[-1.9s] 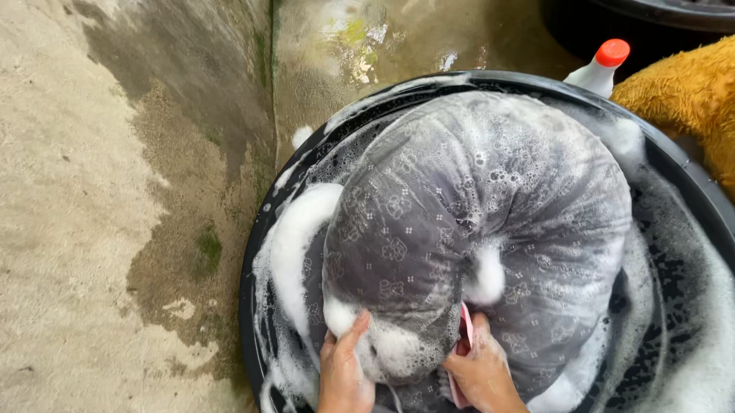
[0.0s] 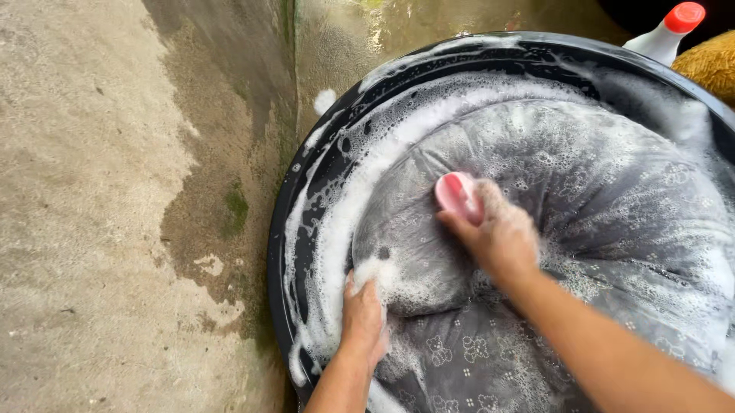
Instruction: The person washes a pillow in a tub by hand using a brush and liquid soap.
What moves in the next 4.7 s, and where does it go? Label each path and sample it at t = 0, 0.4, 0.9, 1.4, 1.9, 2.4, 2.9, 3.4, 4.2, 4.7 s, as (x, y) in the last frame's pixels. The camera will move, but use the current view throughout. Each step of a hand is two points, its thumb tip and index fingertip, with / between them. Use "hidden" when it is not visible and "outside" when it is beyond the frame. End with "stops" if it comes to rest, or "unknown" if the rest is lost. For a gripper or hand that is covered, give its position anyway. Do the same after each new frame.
grey patterned pillow: (540, 270) (546, 266) (544, 251) (555, 242) (560, 239) (571, 249) (555, 248) (556, 244) (548, 234) (535, 228)
pink scrub brush: (465, 203) (486, 189) (503, 131) (415, 144) (415, 156) (423, 196) (400, 236) (552, 250) (553, 263) (561, 261)
left hand: (374, 275)/(356, 263) (372, 278)/(375, 265) (375, 287)/(350, 262) (409, 281)/(401, 262) (440, 314)/(439, 281) (441, 306)/(432, 274) (372, 277)/(376, 267) (357, 240)/(367, 242) (392, 179)/(368, 163) (411, 185)/(365, 155)
right hand: (449, 200)/(446, 187) (464, 218)/(483, 188) (493, 160)/(505, 133) (413, 156)/(405, 146) (418, 172)/(426, 149) (423, 207)/(436, 177) (400, 259)/(419, 219) (493, 253)/(497, 244) (495, 267)/(498, 269) (494, 270)/(493, 262)

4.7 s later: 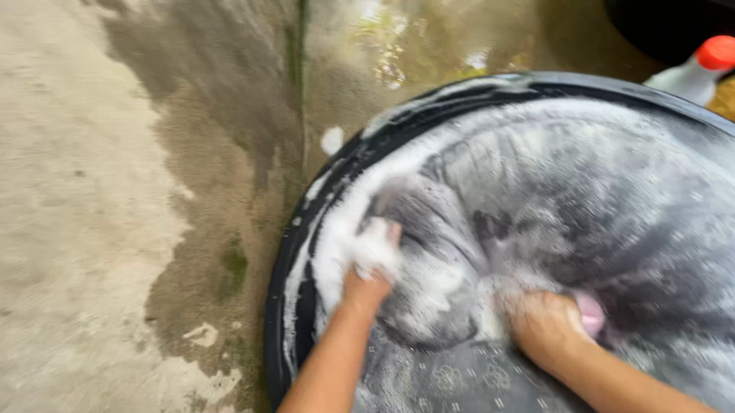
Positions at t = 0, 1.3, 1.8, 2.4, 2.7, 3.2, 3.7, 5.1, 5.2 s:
grey patterned pillow: (551, 281) (572, 307) (565, 306) (564, 306) (547, 297) (554, 302) (557, 314) (552, 310) (548, 311)
pink scrub brush: (583, 313) (454, 180) (452, 255) (403, 341) (514, 313) (491, 349) (449, 216) (462, 259) (411, 291)
left hand: (418, 240)/(372, 209) (410, 322)/(409, 320) (381, 311)/(407, 313) (360, 320)/(391, 312) (345, 294)/(348, 294) (398, 327)/(389, 301) (424, 348)/(409, 326) (356, 298)/(362, 297) (356, 298)/(366, 295)
right hand: (512, 321)/(511, 313) (433, 208)/(464, 193) (432, 287)/(463, 243) (402, 352)/(420, 299) (520, 333)/(505, 274) (456, 360)/(484, 324) (433, 240)/(456, 211) (438, 277)/(468, 237) (400, 317)/(423, 273)

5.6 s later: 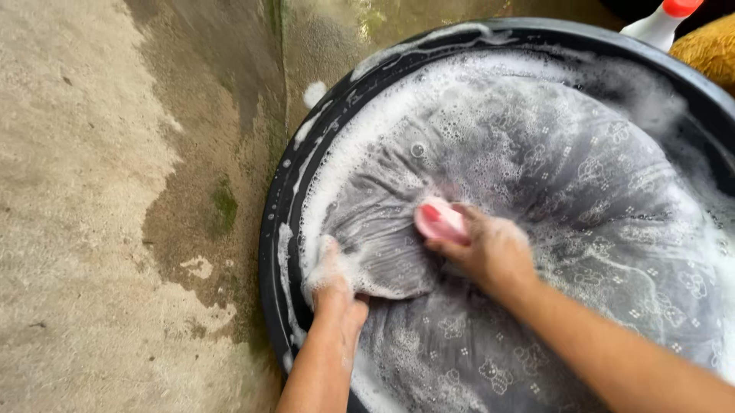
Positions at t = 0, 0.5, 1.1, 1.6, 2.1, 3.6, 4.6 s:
grey patterned pillow: (517, 252) (522, 255) (525, 241) (550, 247) (554, 246) (549, 243) (532, 249)
pink scrub brush: (444, 224) (461, 180) (508, 288) (461, 101) (461, 124) (376, 231) (480, 285)
left hand: (329, 244)/(337, 238) (352, 262)/(334, 262) (382, 255)/(374, 247) (426, 279)/(423, 264) (425, 289)/(427, 271) (427, 297)/(392, 257) (393, 217)/(360, 215)
right hand: (416, 249)/(436, 204) (455, 204)/(478, 187) (470, 297)/(476, 272) (428, 125)/(462, 99) (437, 154)/(466, 120) (374, 240)/(395, 198) (465, 300)/(494, 283)

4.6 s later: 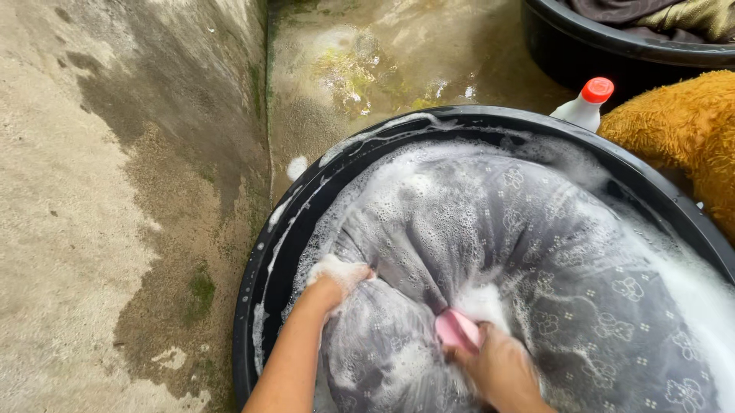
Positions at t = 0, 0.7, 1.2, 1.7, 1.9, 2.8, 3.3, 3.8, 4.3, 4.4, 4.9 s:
grey patterned pillow: (505, 298) (484, 288) (491, 299) (491, 299) (495, 292) (484, 295) (466, 294) (474, 285) (475, 292) (469, 290) (463, 286)
pink scrub brush: (462, 335) (345, 259) (357, 296) (358, 277) (355, 289) (429, 201) (455, 320) (443, 345) (507, 298) (479, 336) (550, 251)
left hand: (373, 274)/(345, 270) (369, 309)/(369, 297) (365, 323)/(358, 296) (356, 325)/(352, 311) (354, 329)/(352, 313) (366, 348)/(344, 329) (316, 320)/(286, 300) (389, 343)/(382, 303) (427, 354)/(420, 324) (429, 356)/(423, 328) (427, 360)/(423, 341)
right hand: (447, 352)/(476, 332) (347, 271)/(370, 217) (352, 310)/(372, 256) (356, 285)/(378, 261) (353, 301)/(367, 254) (406, 213)/(437, 211) (440, 338)/(462, 292) (426, 327)/(433, 332) (502, 314)/(532, 280) (484, 353)/(504, 318) (534, 270)/(568, 234)

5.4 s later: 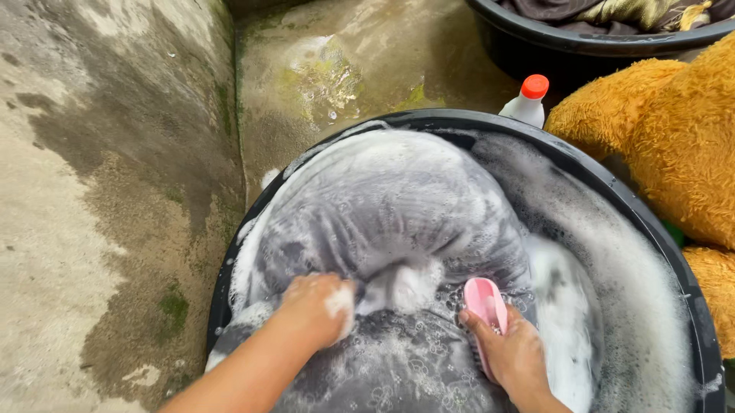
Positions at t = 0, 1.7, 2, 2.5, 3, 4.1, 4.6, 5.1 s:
grey patterned pillow: (390, 287) (432, 294) (422, 292) (424, 284) (437, 276) (432, 264) (436, 285) (436, 285)
pink scrub brush: (488, 318) (364, 359) (413, 324) (398, 340) (539, 285) (578, 269) (616, 332) (616, 332)
white soap bottle with red cap: (525, 108) (525, 108) (525, 108) (525, 108) (525, 108) (525, 108) (525, 108) (540, 104)
left hand: (344, 302)/(346, 298) (303, 349)/(302, 341) (269, 333)/(257, 323) (275, 312)/(251, 312) (356, 341)/(312, 295) (295, 300)/(288, 310) (293, 316)/(280, 259) (398, 384)/(372, 323)
right hand: (462, 314)/(487, 307) (361, 373)/(358, 341) (401, 333)/(442, 311) (386, 361)/(422, 316) (512, 289)/(564, 262) (575, 254)/(595, 246) (535, 106)/(552, 75) (527, 88)/(564, 73)

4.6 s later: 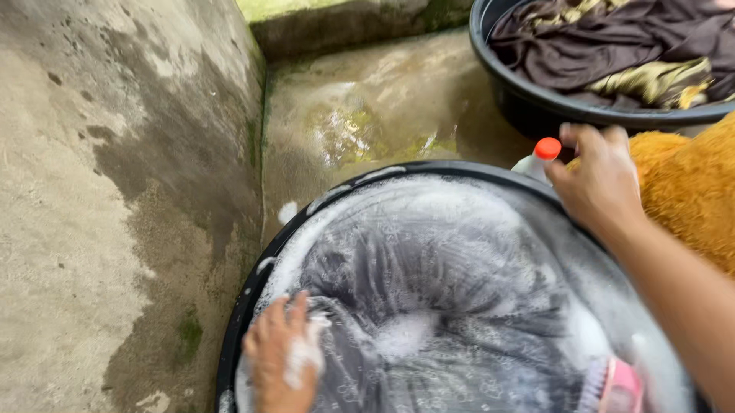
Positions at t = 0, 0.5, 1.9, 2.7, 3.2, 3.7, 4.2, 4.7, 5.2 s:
grey patterned pillow: (431, 315) (431, 315) (431, 315) (431, 301) (422, 302) (425, 305) (426, 302) (439, 306) (452, 304)
white soap bottle with red cap: (535, 168) (543, 170) hidden hidden hidden hidden outside hidden hidden
left hand: (305, 345)/(298, 287) outside/(383, 360) outside/(396, 329) outside/(424, 366) outside/(433, 363) outside/(426, 363) outside/(414, 358) outside/(395, 355) (356, 375)/(316, 304)
right hand: (552, 167)/(568, 139) (544, 146)/(579, 135) outside/(467, 299) outside outside/(698, 391) outside outside outside outside

